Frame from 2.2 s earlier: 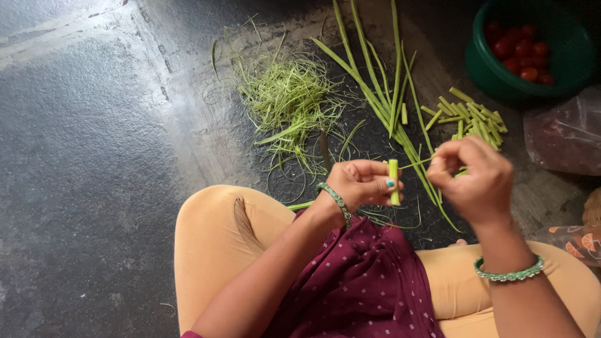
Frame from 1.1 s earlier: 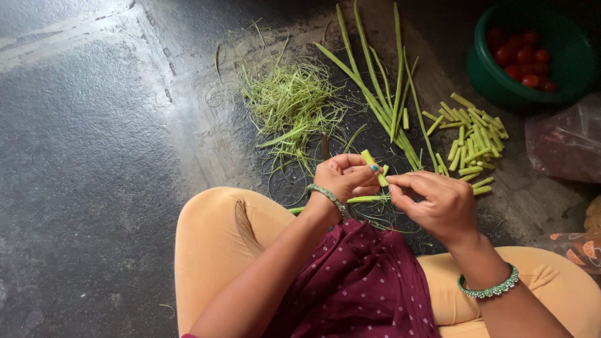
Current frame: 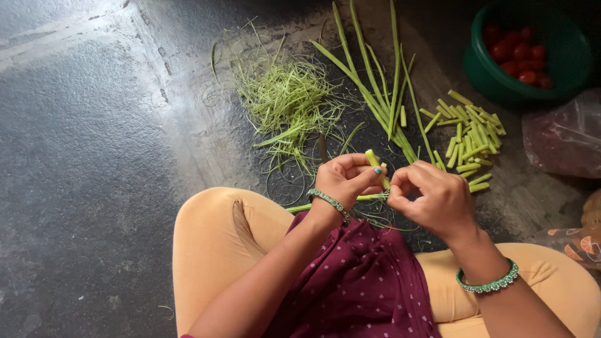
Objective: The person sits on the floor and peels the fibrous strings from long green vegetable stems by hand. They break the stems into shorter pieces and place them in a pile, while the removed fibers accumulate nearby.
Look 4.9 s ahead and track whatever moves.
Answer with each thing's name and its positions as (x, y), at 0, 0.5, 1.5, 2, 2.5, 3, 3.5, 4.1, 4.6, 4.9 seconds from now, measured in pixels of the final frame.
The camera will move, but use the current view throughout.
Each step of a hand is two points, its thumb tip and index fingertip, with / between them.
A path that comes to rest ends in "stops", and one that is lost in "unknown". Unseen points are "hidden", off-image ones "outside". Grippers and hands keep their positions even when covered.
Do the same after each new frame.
left hand: (375, 168)/(376, 160) (384, 180)/(389, 168) (374, 171)/(379, 158) (377, 171)/(381, 163) (380, 174)/(383, 165) (380, 176)/(387, 170) (372, 167)/(381, 161) (374, 172)/(372, 167) (374, 170)/(374, 165) (379, 176)/(381, 168)
right hand: (394, 187)/(400, 186) (426, 167)/(430, 168) (394, 186)/(394, 178) (398, 182)/(398, 179) (396, 186)/(402, 183) (448, 142)/(450, 145) (421, 169)/(424, 165) (394, 189)/(395, 182) (395, 191)/(397, 183) (397, 188)/(401, 186)

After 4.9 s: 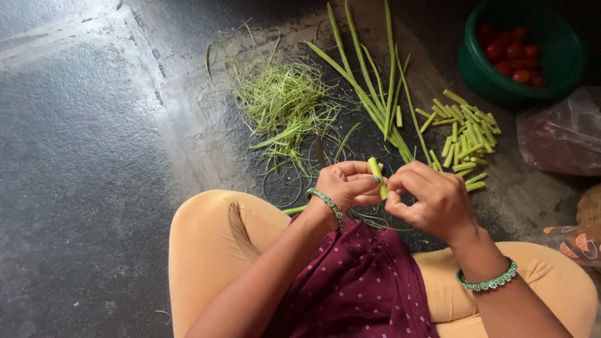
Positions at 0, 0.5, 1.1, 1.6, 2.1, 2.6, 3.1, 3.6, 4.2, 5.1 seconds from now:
short green stem piece: (377, 177) (372, 176) (376, 181) (372, 167) (371, 169) (370, 168) (371, 172) (375, 173) (382, 180) (373, 169)
left hand: (375, 177)/(377, 169) (371, 171)/(377, 166) (374, 178)/(386, 172) (367, 167)/(374, 161) (370, 165)/(369, 168) (369, 167)/(379, 152) (370, 166)/(373, 172) (373, 168)/(379, 173) (380, 175)/(388, 178) (371, 168)/(375, 164)
right hand: (392, 189)/(397, 187) (452, 149)/(454, 147) (391, 187)/(389, 155) (390, 189)/(392, 175) (389, 190)/(390, 176) (394, 180)/(391, 174) (391, 186)/(390, 178) (395, 186)/(396, 181) (414, 171)/(415, 174) (393, 183)/(397, 180)

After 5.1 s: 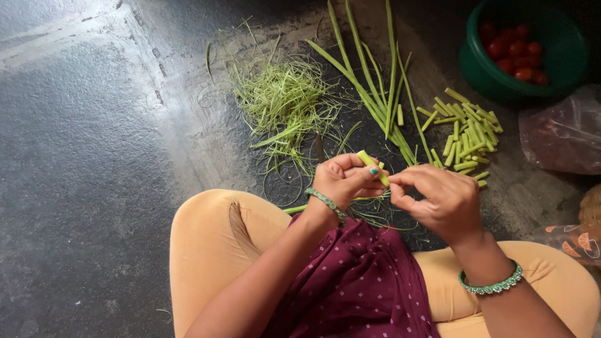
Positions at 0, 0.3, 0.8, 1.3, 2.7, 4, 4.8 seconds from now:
long green stem: (299, 208) (299, 208) (299, 208) (299, 208) (299, 208) (299, 208) (328, 201)
left hand: (372, 167)/(376, 162) (373, 167)/(378, 160) (378, 171)/(382, 164) (377, 172)/(385, 164) (374, 168)/(378, 159) (370, 167)/(374, 162) (303, 198)/(302, 196)
right hand: (394, 182)/(398, 178) (393, 181)/(396, 177) (399, 184)/(404, 183) (446, 145)/(449, 150) (395, 186)/(399, 180) (379, 186)/(381, 165) (496, 116)/(494, 119)

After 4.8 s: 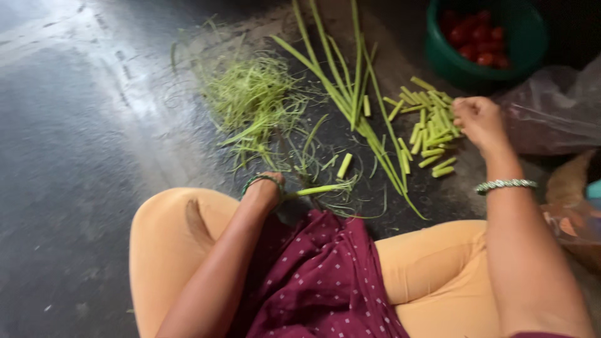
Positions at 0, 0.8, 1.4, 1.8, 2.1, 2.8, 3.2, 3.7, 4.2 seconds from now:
long green stem: (297, 193) (329, 165) (330, 174) (329, 184) (328, 185) (271, 146) (289, 148) (272, 146) (264, 157)
bunch of thin green fiber strands: (346, 189) (400, 94) (391, 103) (402, 101) (411, 100) (433, 96) hidden hidden hidden
left hand: (278, 193)/(276, 191) (324, 165)/(339, 170) (325, 168)/(343, 179) (331, 167)/(338, 184) (332, 162)/(339, 179) (264, 130)/(280, 131) (286, 133)/(307, 142) (284, 144)/(285, 155) (285, 161)/(278, 158)
right hand: (457, 103)/(457, 107) (394, 120)/(417, 70) (368, 116)/(361, 103) (367, 114)/(362, 96) (364, 117)/(356, 104) (436, 86)/(425, 72) (357, 160)/(368, 115) (326, 138)/(325, 111) (310, 145)/(307, 130)

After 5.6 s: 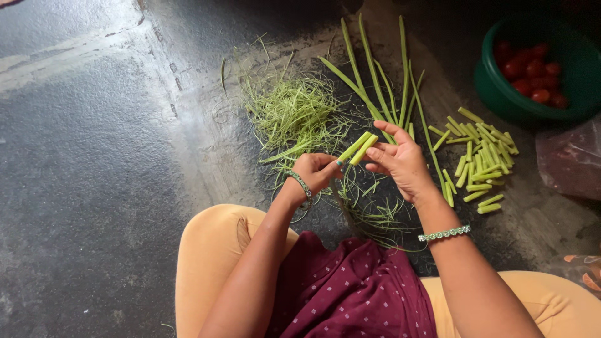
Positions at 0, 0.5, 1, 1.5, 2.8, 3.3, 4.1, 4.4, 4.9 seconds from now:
long green stem: (324, 169) (323, 169) (305, 179) (304, 180) (307, 175) (313, 186) (321, 216) stops
short green stem piece: (363, 150) (362, 150) (384, 184) hidden hidden (393, 186) stops
short green stem piece: hidden hidden hidden hidden hidden (386, 131) (360, 183) (371, 187) (368, 186)
left hand: (339, 163)/(341, 163) (344, 165)/(336, 168) (330, 179)/(322, 179) (334, 175)/(321, 178) (338, 164)/(323, 171) (369, 175)/(345, 180) (356, 178)/(368, 172) (363, 185)/(371, 176) (363, 185)/(368, 180)
right hand: (372, 149)/(377, 125) (369, 150)/(370, 128) (386, 182)/(385, 171) (340, 174)/(339, 161) (359, 162)/(352, 153) (398, 137)/(392, 129) (390, 197)/(373, 186) (385, 206)/(380, 197) (389, 206)/(386, 196)

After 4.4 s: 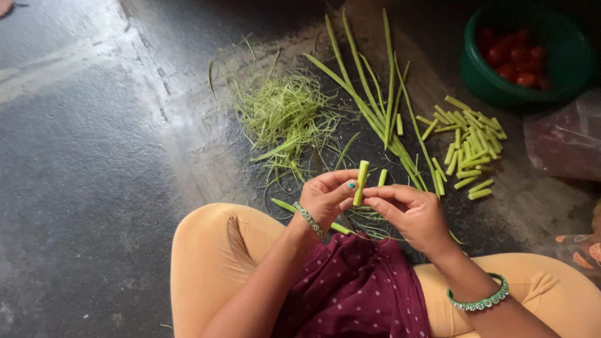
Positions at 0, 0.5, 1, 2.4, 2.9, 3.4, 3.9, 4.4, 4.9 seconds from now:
short green stem piece: (361, 183) (357, 183) (363, 189) (373, 194) (361, 185) (359, 187) (359, 187) (372, 193) (380, 205)
left hand: (352, 182)/(361, 173) (353, 182)/(358, 177) (359, 188)/(360, 183) (368, 193)/(376, 183) (358, 185)/(364, 171) (358, 184)/(358, 181) (358, 183)/(359, 182) (369, 190)/(374, 185) (376, 202)/(385, 195)
right hand: (375, 202)/(369, 193) (377, 202)/(373, 192) (376, 199)/(378, 197) (433, 156)/(438, 161) (396, 192)/(391, 185) (376, 203)/(375, 197) (376, 206)/(374, 196) (385, 191)/(393, 191) (443, 149)/(443, 152)

